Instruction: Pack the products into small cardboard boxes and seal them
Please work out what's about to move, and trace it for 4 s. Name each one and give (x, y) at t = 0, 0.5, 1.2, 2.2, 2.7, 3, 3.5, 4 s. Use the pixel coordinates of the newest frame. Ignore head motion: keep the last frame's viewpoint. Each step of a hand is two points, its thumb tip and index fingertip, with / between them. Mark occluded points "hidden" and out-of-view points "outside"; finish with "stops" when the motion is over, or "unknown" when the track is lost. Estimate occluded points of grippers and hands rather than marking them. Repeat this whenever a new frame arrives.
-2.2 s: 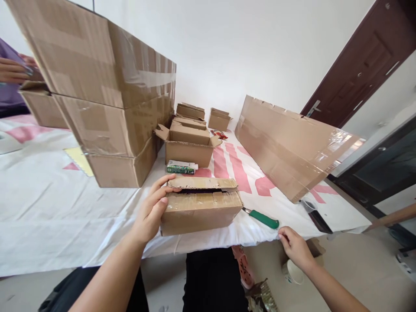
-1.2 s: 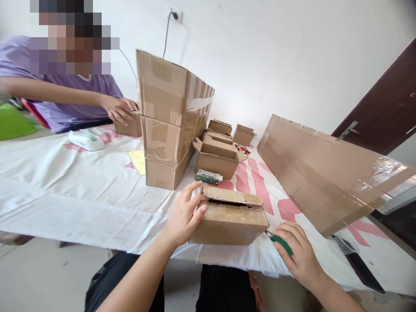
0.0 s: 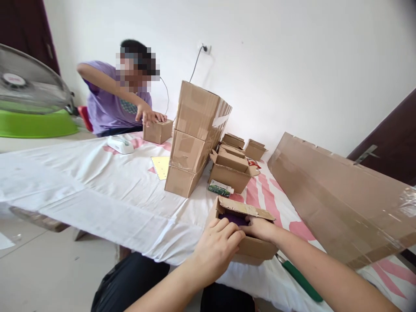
small cardboard box with torn flaps: (246, 231) (244, 239) (254, 224) (279, 224) stops
purple tissue pack: (234, 219) (246, 218) (269, 215) (241, 173) (260, 222) (216, 232) (210, 208) (213, 205)
left hand: (236, 244)/(243, 239) (238, 245)/(243, 243) (227, 223)/(229, 226) (247, 172)/(235, 165) (257, 236)/(245, 196) (209, 246)/(208, 214) (203, 212)/(196, 197) (211, 222)/(211, 211)

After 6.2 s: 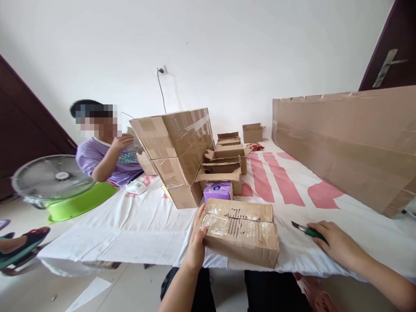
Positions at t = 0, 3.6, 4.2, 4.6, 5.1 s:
green utility knife: (312, 232) (322, 233) stops
right hand: (313, 234)/(307, 224) (258, 225)/(254, 223) (266, 243)/(254, 222) (268, 243)/(254, 223) (268, 246)/(254, 227)

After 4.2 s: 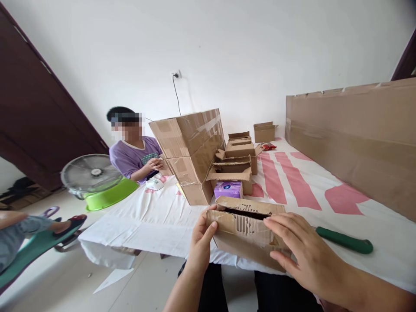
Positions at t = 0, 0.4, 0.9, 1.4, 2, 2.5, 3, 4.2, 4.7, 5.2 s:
left hand: (215, 221)/(215, 207) (209, 220)/(206, 212) (213, 221)/(214, 213) (210, 221)/(212, 221) (217, 208)/(222, 205) (223, 212)/(229, 207) (222, 213)/(227, 213) (224, 215)/(227, 217) (222, 207)/(223, 208) (228, 223)/(232, 226)
right hand: (277, 245)/(264, 223) (278, 245)/(264, 224) (278, 249)/(263, 228) (280, 254)/(264, 233) (268, 279)/(260, 279) (265, 244)/(257, 236) (265, 244)/(257, 236) (263, 247)/(259, 242) (264, 248)/(259, 239) (268, 270)/(265, 247)

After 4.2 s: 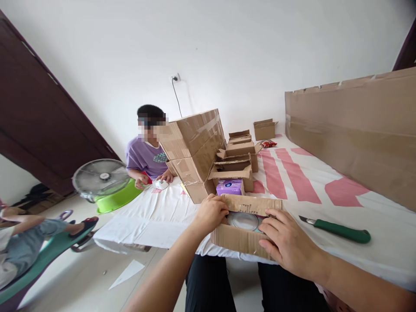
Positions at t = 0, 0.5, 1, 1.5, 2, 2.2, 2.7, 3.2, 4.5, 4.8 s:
small taped cardboard box with printed text: (247, 226) (247, 226) (248, 228) (249, 227) (249, 220) (248, 220) (251, 219) (250, 217) (235, 214) (235, 214)
pink and white wet wipes pack: (244, 221) (244, 221) (244, 221) (244, 221) (244, 221) (244, 221) (257, 220) (257, 216) (244, 159) (239, 166)
left hand: (226, 211)/(229, 213) (223, 204)/(225, 205) (229, 218)/(233, 220) (238, 216)/(236, 207) (208, 211)/(211, 208) (200, 194)/(203, 192) (243, 225)/(250, 215) (245, 223)/(251, 208) (235, 154)/(231, 154) (232, 159)/(233, 162)
right hand: (262, 238)/(258, 234) (263, 239)/(258, 231) (267, 258)/(263, 238) (271, 232)/(278, 222) (285, 220)/(276, 216) (290, 224)/(277, 216) (294, 227)/(278, 213) (294, 225)/(278, 212) (249, 163)/(255, 150) (245, 164)/(250, 153)

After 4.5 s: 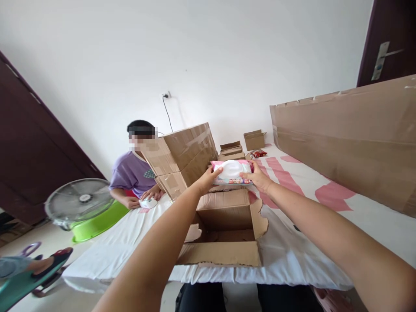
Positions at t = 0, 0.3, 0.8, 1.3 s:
left hand: (224, 166)/(222, 167) (223, 171)/(224, 174) stops

